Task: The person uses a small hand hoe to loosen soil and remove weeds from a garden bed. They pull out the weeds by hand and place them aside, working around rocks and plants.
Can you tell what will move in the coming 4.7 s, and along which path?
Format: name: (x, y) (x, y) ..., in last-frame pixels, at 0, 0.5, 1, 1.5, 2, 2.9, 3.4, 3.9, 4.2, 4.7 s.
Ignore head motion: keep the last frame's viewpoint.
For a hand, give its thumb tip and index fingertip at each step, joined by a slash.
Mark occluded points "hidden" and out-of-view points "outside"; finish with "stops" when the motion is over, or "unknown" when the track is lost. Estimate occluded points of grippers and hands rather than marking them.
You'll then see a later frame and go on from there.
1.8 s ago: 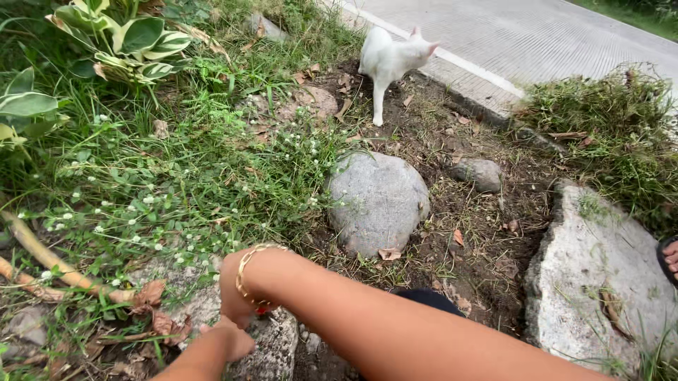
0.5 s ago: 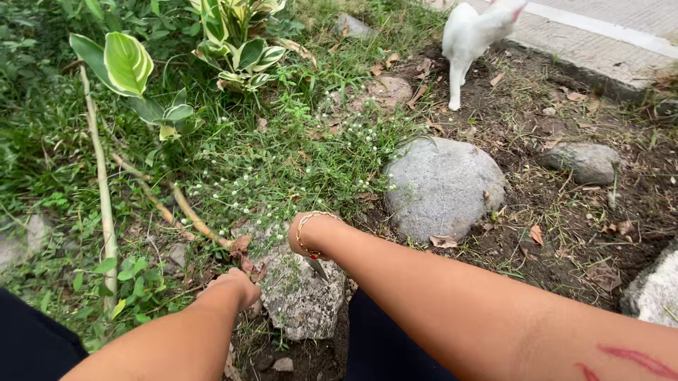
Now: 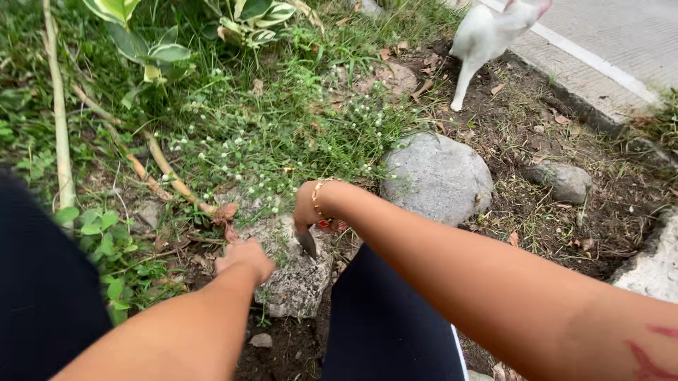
dark-bladed hand hoe: (307, 239) (317, 221) (325, 183) (318, 180) (323, 181) (314, 200) (312, 153) (306, 180) (312, 161) (300, 179)
left hand: (268, 268)/(252, 252) (299, 233)/(317, 215) (292, 215)/(290, 201) (309, 210)/(273, 178) (279, 197)/(274, 194) (286, 206)/(275, 210) (285, 206)/(275, 209) (280, 207)/(276, 207) (273, 210)/(274, 207) (275, 211)/(277, 209)
right hand: (312, 252)/(321, 232) (327, 209)/(314, 205) (335, 169)/(339, 169) (330, 169)/(329, 168) (330, 169)/(333, 172) (308, 220)/(314, 220) (309, 182)/(316, 201) (304, 202)/(316, 210) (306, 202)/(315, 201) (304, 213)/(313, 209)

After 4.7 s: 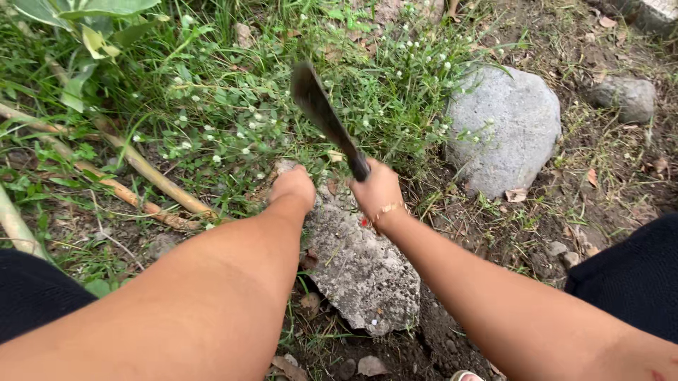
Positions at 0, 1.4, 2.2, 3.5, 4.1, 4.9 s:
dark-bladed hand hoe: (337, 135) (353, 189) (386, 127) (490, 175) (481, 171) (475, 177)
clump of white-flowered weeds: (286, 151) (289, 190) (275, 194) (576, 67) (580, 134) (580, 134)
left hand: (301, 180)/(300, 175) (289, 170)/(289, 173) (272, 166)/(259, 183) outside (367, 203)/(367, 206) (405, 156)/(414, 118)
right hand: (350, 184)/(359, 175) (358, 196)/(362, 232) (379, 158)/(393, 167) (500, 157)/(517, 164) (494, 148)/(486, 154) (493, 161)/(484, 153)

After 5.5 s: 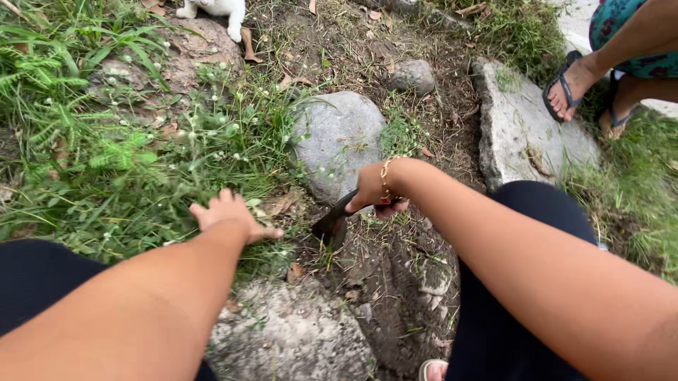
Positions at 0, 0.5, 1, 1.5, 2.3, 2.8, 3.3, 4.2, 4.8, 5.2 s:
dark-bladed hand hoe: (339, 215) (332, 211) (329, 201) (333, 185) (334, 184) (332, 187) (343, 193) (356, 131) (352, 149) (312, 159)
left hand: (279, 231)/(236, 200) (298, 210)/(299, 203) (276, 193)/(280, 160) (258, 176)/(260, 137) (250, 160)/(248, 160) (257, 157)/(255, 159) (263, 182)/(252, 153) (286, 174)/(266, 118) (253, 152)/(242, 151) (259, 149)/(245, 157)
right hand: (349, 213)/(381, 214) (337, 201)/(362, 208) (336, 184)/(357, 190) (335, 171)/(356, 176) (334, 167)/(349, 171) (333, 174)/(333, 170) (351, 192)/(371, 190) (372, 120)/(364, 121) (358, 169)/(360, 164) (318, 166)/(323, 189)

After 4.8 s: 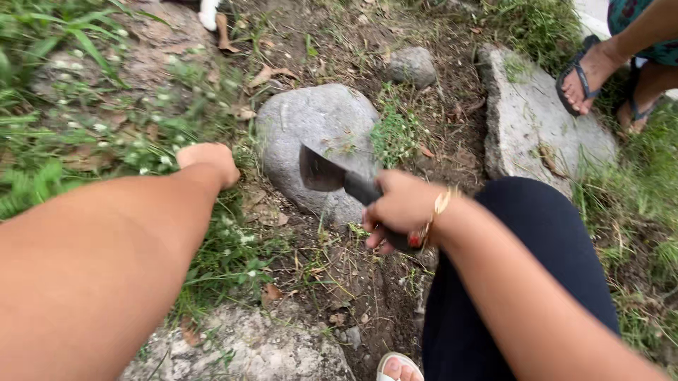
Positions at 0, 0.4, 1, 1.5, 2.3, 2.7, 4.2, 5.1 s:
dark-bladed hand hoe: (350, 183) (298, 190) (258, 184) (256, 183) (275, 149) (275, 193) (314, 192) (313, 192)
left hand: (228, 171)/(216, 168) (235, 168)/(220, 176) (230, 185)/(223, 190) (223, 194)/(218, 197) (215, 196)/(213, 200) (218, 191)/(204, 193) (278, 170)/(278, 132) (275, 164)/(271, 130)
right hand: (358, 212)/(360, 202) (305, 200)/(313, 227) (276, 185)/(281, 207) (267, 200)/(279, 224) (299, 194)/(284, 216) (305, 202)/(288, 233) (322, 182)/(316, 182) (326, 174)/(324, 185)

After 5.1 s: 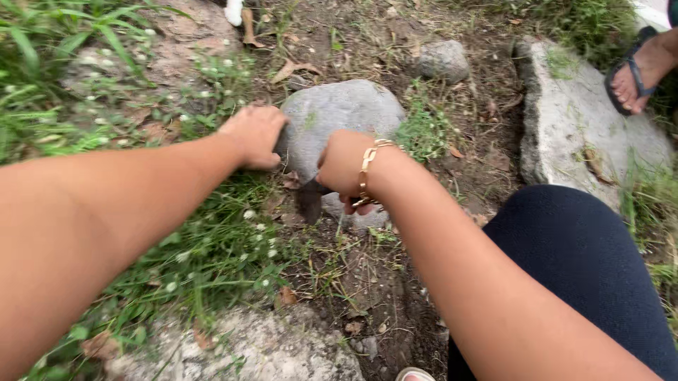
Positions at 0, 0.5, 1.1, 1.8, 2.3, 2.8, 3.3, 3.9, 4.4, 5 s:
dark-bladed hand hoe: (314, 194) (309, 197) (303, 206) (325, 206) (338, 205) (276, 62) (238, 147) (255, 180) (242, 79) (281, 117)
left hand: (278, 159)/(275, 122) (272, 174)/(211, 144) (254, 215)/(210, 161) (284, 111)/(279, 95) (216, 145)/(207, 142) (195, 152)/(192, 148) (190, 154)/(197, 158) (190, 140)/(179, 158) (198, 165)/(192, 175) (200, 173)/(199, 179)
right hand: (328, 175)/(326, 186) (307, 182)/(327, 191) (254, 164)/(320, 202) (305, 224)/(339, 208) (343, 219)/(366, 233) (276, 94)/(282, 119) (253, 178)/(268, 202) (261, 179)/(268, 211) (252, 129)/(265, 128) (268, 173)/(285, 179)

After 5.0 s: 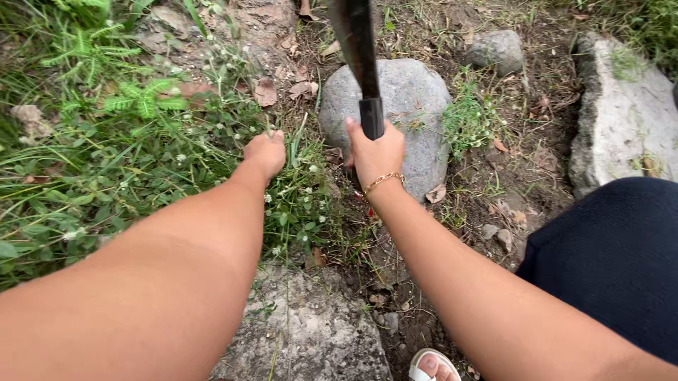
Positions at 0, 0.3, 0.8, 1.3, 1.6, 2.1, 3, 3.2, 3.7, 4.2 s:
dark-bladed hand hoe: (368, 90) (333, 122) (349, 152) (359, 153) (351, 162) (365, 50) (359, 78) (332, 167) (358, 128) (362, 134)
left hand: (279, 131)/(274, 136) (278, 133)/(274, 138) (279, 134)/(256, 124) (299, 169)/(270, 110) (293, 158)/(271, 155) (292, 165)/(275, 150) (284, 169)/(282, 148) (285, 165)/(280, 143) (284, 173)/(275, 172) (306, 111)/(284, 93)
right hand: (345, 140)/(357, 148) (342, 157)/(354, 159) (351, 179)/(361, 192) (365, 163)/(371, 186) (352, 173)/(359, 197) (379, 75)/(356, 105) (373, 115)/(356, 149) (352, 162)/(343, 203) (370, 134)/(370, 138) (374, 127)/(382, 134)

